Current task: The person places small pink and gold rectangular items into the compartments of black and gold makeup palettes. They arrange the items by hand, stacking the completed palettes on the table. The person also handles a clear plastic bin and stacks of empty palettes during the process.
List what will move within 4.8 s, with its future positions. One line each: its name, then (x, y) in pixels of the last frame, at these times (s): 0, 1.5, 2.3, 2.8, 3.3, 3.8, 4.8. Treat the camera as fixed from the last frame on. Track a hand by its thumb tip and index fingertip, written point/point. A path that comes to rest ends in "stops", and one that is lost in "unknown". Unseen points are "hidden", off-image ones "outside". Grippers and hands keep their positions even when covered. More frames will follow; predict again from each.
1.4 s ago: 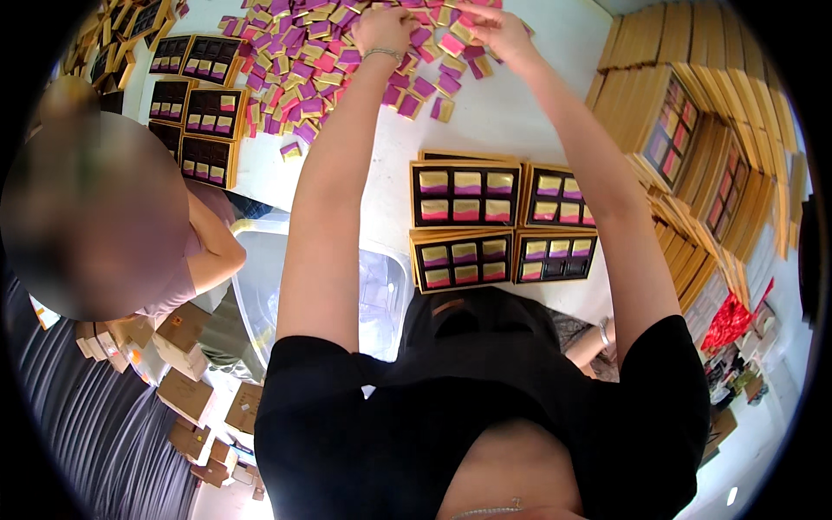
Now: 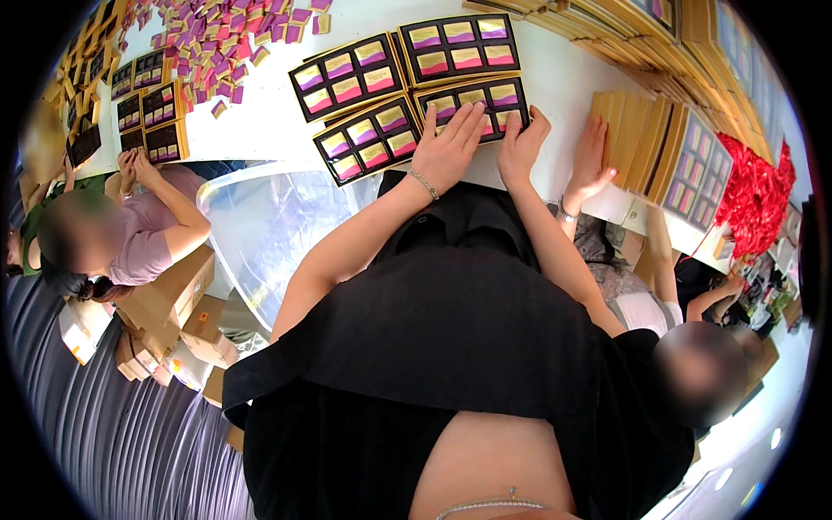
filled black and gold palette: (346, 78) (346, 78) (346, 78) (335, 69) (335, 69) outside hidden
clear plastic lid: hidden (302, 39) (333, 80) (332, 70) (333, 70) outside hidden
left hand: (472, 146)/(482, 118) (214, 3)/outside (331, 124)/(297, 59) (326, 110)/(295, 51) (326, 110)/(299, 51) (312, 97)/(264, 54) (357, 277)/(322, 275)
right hand: (511, 115)/(533, 108) (311, 0)/outside (394, 103)/(327, 76) (383, 96)/(323, 70) (384, 86)/(326, 68) outside outside

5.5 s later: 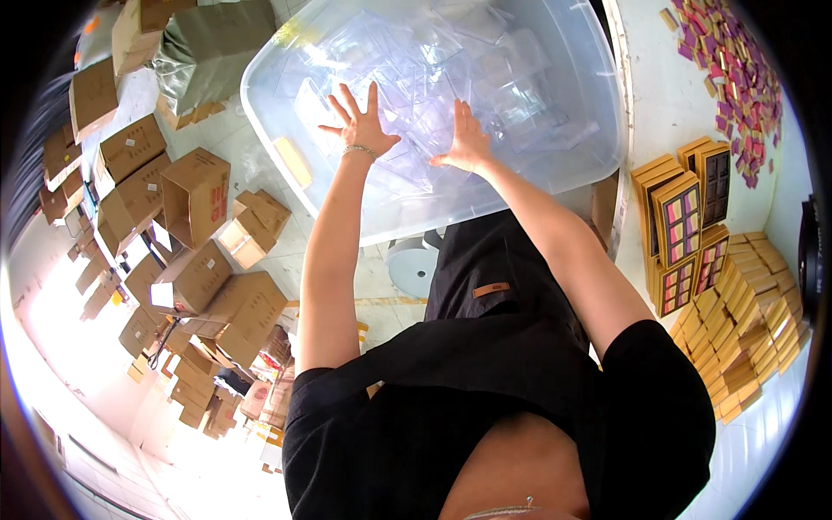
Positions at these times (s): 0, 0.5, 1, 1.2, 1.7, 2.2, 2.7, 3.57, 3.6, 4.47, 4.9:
filled black and gold palette: (680, 221) (680, 221) (680, 221) (680, 221) (680, 221) (680, 221) (661, 205) (697, 232) (720, 259) (742, 295) (742, 295)
clear plastic lid: hidden (447, 113) (443, 108) (536, 105) (686, 335) (709, 331) (659, 214) (693, 227) (717, 256) (742, 295) (742, 295)
clear plastic lid: hidden hidden (342, 76) (467, 53) (782, 207) hidden hidden (795, 250) (795, 250) (776, 172) (758, 318)
stack of black and gold palette trays: hidden hidden hidden hidden hidden hidden hidden (670, 205) (677, 223) (698, 243) (698, 243)
left hand: (397, 140)/(378, 84) (395, 125)/(404, 85) (319, 107)/(305, 56) (383, 62)/(395, 36) (761, 115)/(759, 98) (683, 174)/(728, 131) (630, 195)/(690, 153) (601, 178)/(659, 143) (603, 180)/(663, 140) (747, 118)/(751, 106) (742, 265)/(743, 242)
right hand: (432, 164)/(458, 102) (463, 118)/(464, 106) (457, 115)/(455, 109) (550, 124)/(539, 112) (682, 368)/(696, 329) (692, 378)/(712, 315) (644, 230)/(687, 197) (703, 257)/(739, 260) (718, 277)/(748, 290) (759, 339)/(770, 362) (712, 291)/(752, 294)

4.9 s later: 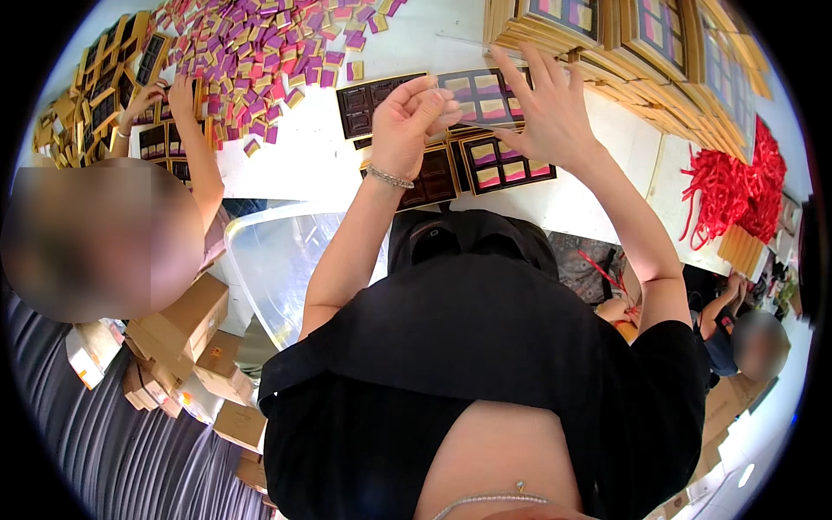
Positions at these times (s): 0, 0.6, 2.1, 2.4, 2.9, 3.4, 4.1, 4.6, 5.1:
filled black and gold palette: (481, 99) (482, 95) (503, 31) (480, 10) outside outside outside outside hidden
clear plastic lid: (478, 96) (481, 95) (504, 28) (481, 6) outside outside outside outside hidden
clear plastic lid: hidden hidden hidden hidden hidden outside (513, 169) (500, 160) (498, 162)
left hand: (438, 98)/(426, 74) (453, 128)/(433, 52) (424, 47)/outside outside outside (365, 16)/outside (484, 161)/(474, 150) (469, 190)/(458, 125) (466, 189)/(460, 126)
right hand: (502, 124)/(495, 50) (499, 133)/(478, 76) (509, 88)/(526, 19) (449, 34)/outside (515, 10)/outside (513, 18)/outside (536, 203)/(525, 145) (525, 191)/(497, 138) (513, 194)/(495, 148)

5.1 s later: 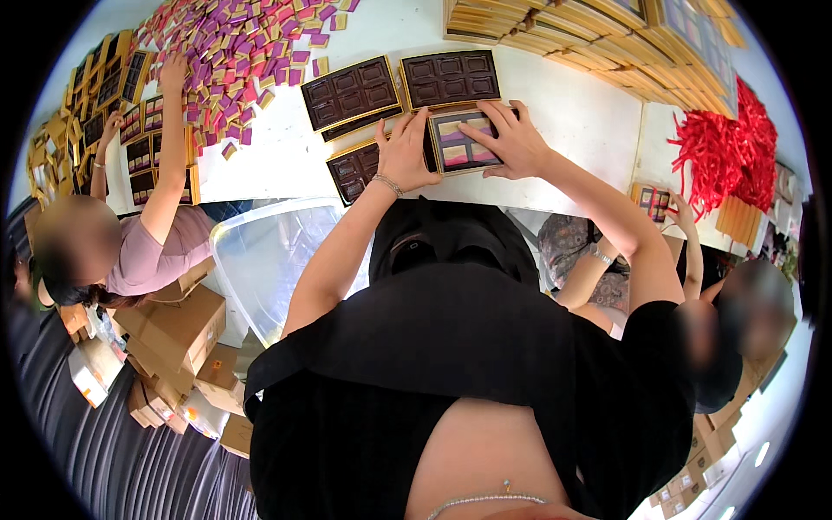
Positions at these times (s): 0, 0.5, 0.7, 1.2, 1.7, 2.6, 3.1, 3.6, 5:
filled black and gold palette: (468, 140) (471, 141) (470, 142) (469, 142) outside hidden hidden hidden hidden
clear plastic lid: (468, 140) (471, 141) (470, 142) (469, 142) outside hidden hidden hidden hidden
stack of black and gold palette trays: (350, 94) (350, 94) (350, 94) (350, 94) (350, 94) (358, 111) (337, 126) (299, 133) (299, 133)
stack of black and gold palette trays: (364, 169) (364, 169) (364, 169) (364, 169) (365, 164) (370, 167) (359, 172) (340, 187) (340, 187)
stack of black and gold palette trays: (450, 78) (450, 78) (450, 78) (450, 78) (450, 78) (444, 81) (413, 80) (372, 86) (372, 86)
stack of black and gold palette trays: hidden hidden hidden hidden (461, 137) (462, 138) (437, 132) (408, 134) (408, 134)
small purple and gold packet: hidden hidden hidden hidden hidden hidden hidden (325, 38) (394, 70)
left hand: (438, 172)/(425, 109) (439, 174)/(428, 109) (439, 176)/(429, 109) (441, 174)/(429, 107) (409, 171)/(395, 127) (333, 131)/(321, 121) (307, 149)/(294, 143) (293, 63)/(287, 51) (386, 94)/(382, 73)
right hand: (488, 173)/(462, 125) (489, 178)/(462, 127) (490, 181)/(464, 129) (484, 179)/(457, 130) outside (491, 80)/(495, 64) (457, 80)/(461, 59) (338, 28)/(339, 14) (425, 85)/(398, 72)

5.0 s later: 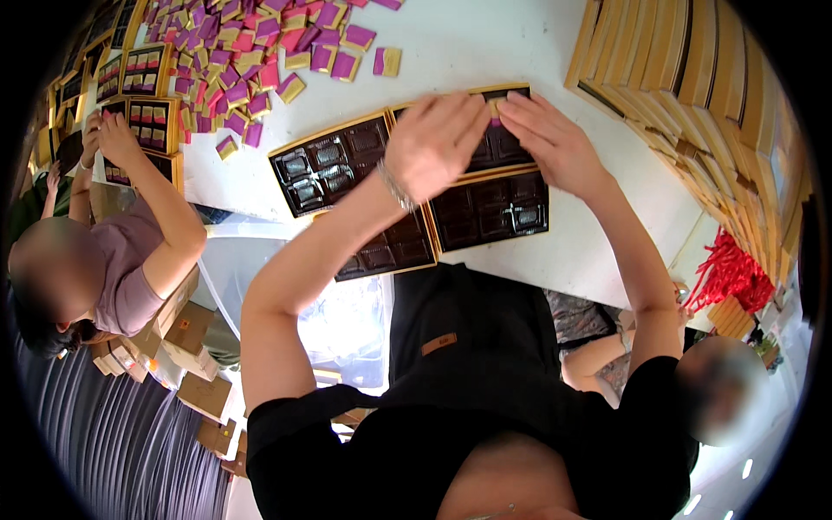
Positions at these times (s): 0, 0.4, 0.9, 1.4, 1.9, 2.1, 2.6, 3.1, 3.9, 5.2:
small purple and gold packet: hidden hidden (464, 7) (419, 128) stops
small purple and gold packet: hidden hidden (373, 61) (372, 140) (365, 144) stops
small purple and gold packet: hidden hidden hidden hidden hidden (384, 9) (306, 63) (290, 168) (294, 175) (294, 175)
small purple and gold packet: hidden hidden hidden hidden hidden outside (400, 35) (335, 140) (324, 162) (328, 160)
left hand: (474, 142)/(481, 111) (429, 105)/(429, 56) (377, 68)/(376, 48) (390, 172)/(375, 130) (358, 89)/(351, 59) (386, 17)/(386, 2) (336, 71)/(323, 41) (316, 165)/(298, 138) (296, 147)/(297, 130) (335, 243)/(335, 228)
right hand: (524, 142)/(501, 117) (489, 23)/(479, 4) (477, 16)/outside (447, 174)/(426, 128) outside outside (406, 31)/(387, 19) (343, 136)/(335, 122) (355, 211)/(330, 152) (394, 235)/(374, 225)

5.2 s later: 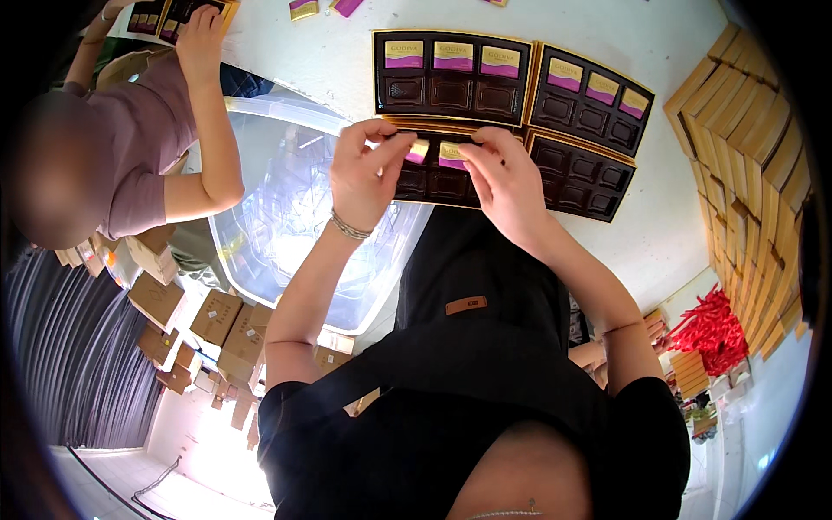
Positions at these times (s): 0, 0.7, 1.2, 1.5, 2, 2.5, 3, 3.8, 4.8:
small purple and gold packet: hidden hidden outside (494, 112) (495, 157) stops
small purple and gold packet: hidden outside outside (560, 102) (541, 158) (544, 159) (546, 161) hidden hidden
small purple and gold packet: hidden hidden hidden hidden hidden hidden hidden (583, 169) (596, 205)
small purple and gold packet: hidden hidden hidden hidden hidden hidden hidden (611, 177) (628, 191)
left hand: (397, 150)/(409, 133) (407, 78)/(398, 37) outside (481, 117)/(484, 98) (498, 210)/(492, 150) (490, 191)/(483, 120) outside (574, 163)/(591, 146) (594, 204)/(603, 162)
right hand: (474, 165)/(465, 146) (515, 29)/(503, 6) outside (573, 100)/(566, 82) (525, 191)/(544, 149) (520, 208)/(548, 149) outside (618, 179)/(615, 168) (587, 222)/(601, 216)

